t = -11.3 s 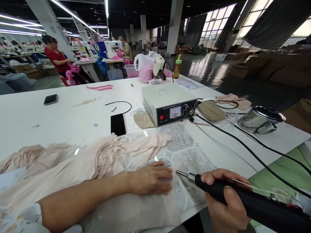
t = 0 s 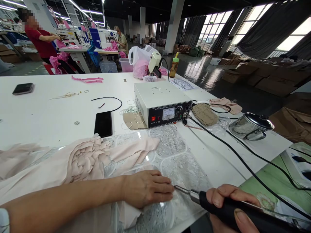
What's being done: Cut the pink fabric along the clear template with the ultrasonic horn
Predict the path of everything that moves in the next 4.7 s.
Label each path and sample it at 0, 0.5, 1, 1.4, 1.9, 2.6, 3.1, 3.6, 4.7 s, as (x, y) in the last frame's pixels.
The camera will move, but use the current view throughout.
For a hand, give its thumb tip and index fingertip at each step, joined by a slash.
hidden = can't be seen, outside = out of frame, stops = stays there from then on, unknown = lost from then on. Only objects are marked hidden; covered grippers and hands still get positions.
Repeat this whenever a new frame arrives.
black ultrasonic cutting horn: (245, 216) (254, 228) (252, 229) (263, 229) outside (296, 232) (281, 225) (275, 217) outside
sheer pale pink fabric piece: (131, 209) (131, 209) (132, 210) (132, 209) (135, 204) (140, 194) (138, 191) (138, 192) (137, 196)
left hand: (165, 201)/(170, 200) (164, 201)/(172, 200) (163, 200)/(171, 198) (165, 199)/(171, 194) (162, 198)/(165, 192) (162, 195)/(164, 188) (158, 194)/(158, 187) (155, 192)/(158, 188) (157, 195)/(158, 195)
right hand: (239, 207)/(235, 202) (252, 218)/(244, 212) (245, 218)/(240, 218) (256, 222)/(251, 215) (253, 213)/(249, 205) (246, 197)/(244, 190) (240, 194)/(240, 187) (240, 192)/(239, 185) (231, 213)/(228, 209)

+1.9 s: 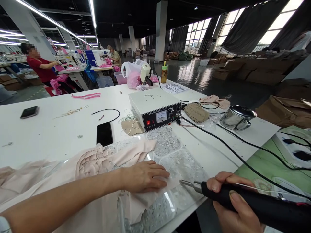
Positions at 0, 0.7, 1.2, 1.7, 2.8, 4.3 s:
black ultrasonic cutting horn: (250, 202) (260, 194) (250, 191) (246, 186) (231, 203) (210, 206)
sheer pale pink fabric piece: (138, 199) (141, 190) (140, 188) (140, 190) (139, 193) (141, 197)
left hand: (162, 191)/(164, 186) (161, 188)/(164, 183) (158, 189)/(158, 184) (156, 188)/(159, 184) (157, 190)/(158, 190) (157, 189)/(158, 191)
right hand: (231, 187)/(229, 182) (224, 174)/(223, 170) (220, 173)/(220, 168) (221, 172)/(220, 167) (212, 188)/(210, 186) (204, 199)/(200, 192)

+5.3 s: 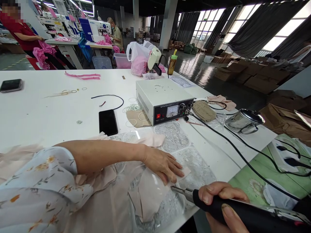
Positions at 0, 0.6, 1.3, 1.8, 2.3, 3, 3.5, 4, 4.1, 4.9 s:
black ultrasonic cutting horn: (243, 214) (270, 209) (293, 217) (274, 200) (274, 199) (259, 183) (256, 182) (255, 184) (253, 183) (249, 179)
sheer pale pink fabric piece: (151, 191) (153, 196) (177, 188) (180, 186) (181, 187) (177, 184) stops
left hand: (165, 185)/(167, 188) (165, 184)/(164, 182) (173, 195)/(178, 185) (174, 192)/(179, 183) (173, 190)/(179, 183) (175, 179)/(176, 179) (175, 180)/(174, 177) stops
right hand: (226, 202)/(223, 199) (234, 187)/(231, 179) (267, 198)/(264, 190) (250, 186)/(249, 178) (255, 189)/(251, 180) (239, 172)/(235, 164) (239, 171)/(234, 165) (240, 173)/(237, 167) (242, 173)/(240, 168) (235, 170)/(235, 169)

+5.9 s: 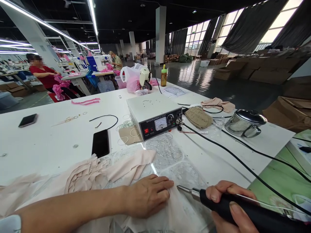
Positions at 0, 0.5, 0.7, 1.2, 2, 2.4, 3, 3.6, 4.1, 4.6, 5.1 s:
black ultrasonic cutting horn: (248, 212) (270, 230) (272, 232) (268, 232) (261, 227) (250, 213) (251, 214) (256, 221) outside outside outside
sheer pale pink fabric piece: (166, 212) (169, 213) (169, 214) (170, 214) stops
left hand: (166, 205)/(165, 202) (166, 205)/(177, 194) (169, 208)/(176, 195) (171, 213)/(176, 197) (172, 218)/(178, 198) (175, 220)/(179, 198) (175, 220)/(179, 198) (175, 220)/(179, 199) (173, 221)/(176, 200) (173, 223)/(179, 203) (174, 225)/(179, 203)
right hand: (231, 199)/(230, 194) (239, 206)/(234, 200) (241, 209)/(235, 202) (239, 213)/(234, 203) (245, 215)/(241, 207) (231, 199)/(230, 193) (225, 196)/(226, 194) (228, 202)/(230, 203) (258, 225)/(251, 218) (252, 222)/(247, 215) (250, 217)/(246, 211)

